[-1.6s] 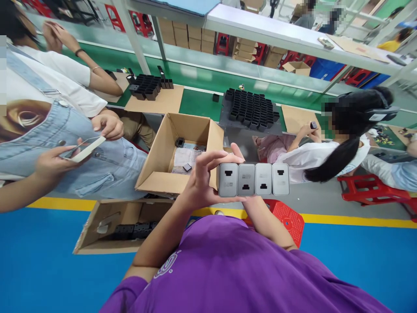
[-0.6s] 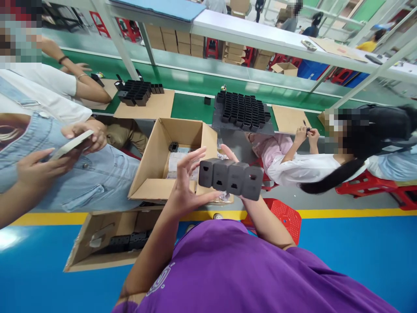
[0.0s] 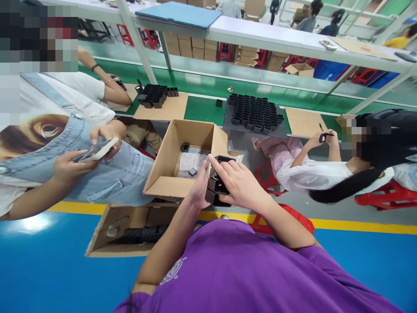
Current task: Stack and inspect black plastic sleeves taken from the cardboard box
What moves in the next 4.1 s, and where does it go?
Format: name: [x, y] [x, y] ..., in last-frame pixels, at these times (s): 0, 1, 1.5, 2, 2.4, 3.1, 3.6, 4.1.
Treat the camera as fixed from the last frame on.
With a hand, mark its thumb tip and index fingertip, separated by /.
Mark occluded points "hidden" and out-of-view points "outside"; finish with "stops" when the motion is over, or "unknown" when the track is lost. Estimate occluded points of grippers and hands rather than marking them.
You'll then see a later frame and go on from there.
row of four black plastic sleeves: [220, 181] [220, 181] [225, 181] [230, 173] [229, 157] [224, 151] [215, 150] [210, 151]
left hand: [208, 163]/[232, 167] [202, 159]/[234, 171] [204, 156]/[242, 166] [204, 149]/[242, 159] [198, 144]/[230, 146] [194, 141]/[226, 140] [184, 136]/[221, 137] [166, 145]/[208, 137]
right hand: [219, 191]/[208, 156] [237, 190]/[231, 168] [239, 192]/[237, 170] [245, 182]/[242, 162] [246, 181]/[247, 159] [242, 182]/[246, 162] [245, 184]/[246, 168] [240, 186]/[247, 163]

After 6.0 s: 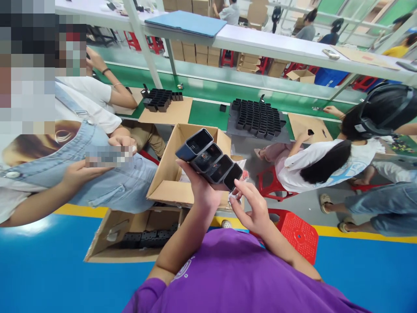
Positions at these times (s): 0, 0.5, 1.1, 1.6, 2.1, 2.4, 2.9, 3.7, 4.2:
row of four black plastic sleeves: [211, 161] [207, 164] [185, 167] [182, 166] [190, 160] [195, 158] [195, 161] [200, 166] [229, 174]
left hand: [174, 157]/[210, 151] [170, 159]/[210, 154] [148, 161]/[183, 154] [140, 159]/[181, 155] [144, 150]/[190, 150] [160, 146]/[195, 148] [171, 141]/[198, 140] [166, 147]/[207, 153] [215, 159]/[225, 158]
right hand: [235, 199]/[237, 181] [231, 200]/[227, 187] [213, 201]/[204, 189] [209, 201]/[200, 189] [215, 197]/[208, 183] [216, 197]/[210, 182] [213, 197]/[206, 186] [225, 200]/[218, 190] [234, 184]/[236, 159]

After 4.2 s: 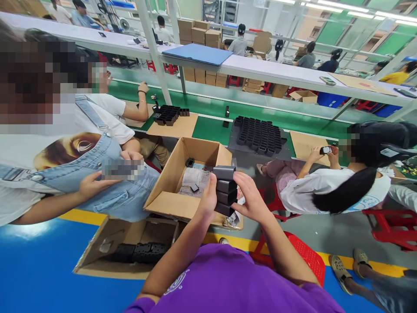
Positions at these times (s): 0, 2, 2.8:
row of four black plastic sleeves: [225, 190] [216, 161] [206, 171]
left hand: [213, 174]/[223, 174] [209, 171]/[202, 141] [192, 165]/[190, 161]
right hand: [229, 200]/[231, 176] [209, 174]/[204, 174] [204, 166]/[200, 169]

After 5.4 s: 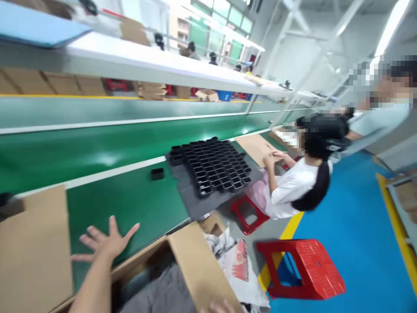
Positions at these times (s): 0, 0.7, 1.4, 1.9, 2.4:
open cardboard box with paper lining: [163, 283] [163, 283] [163, 283] outside outside

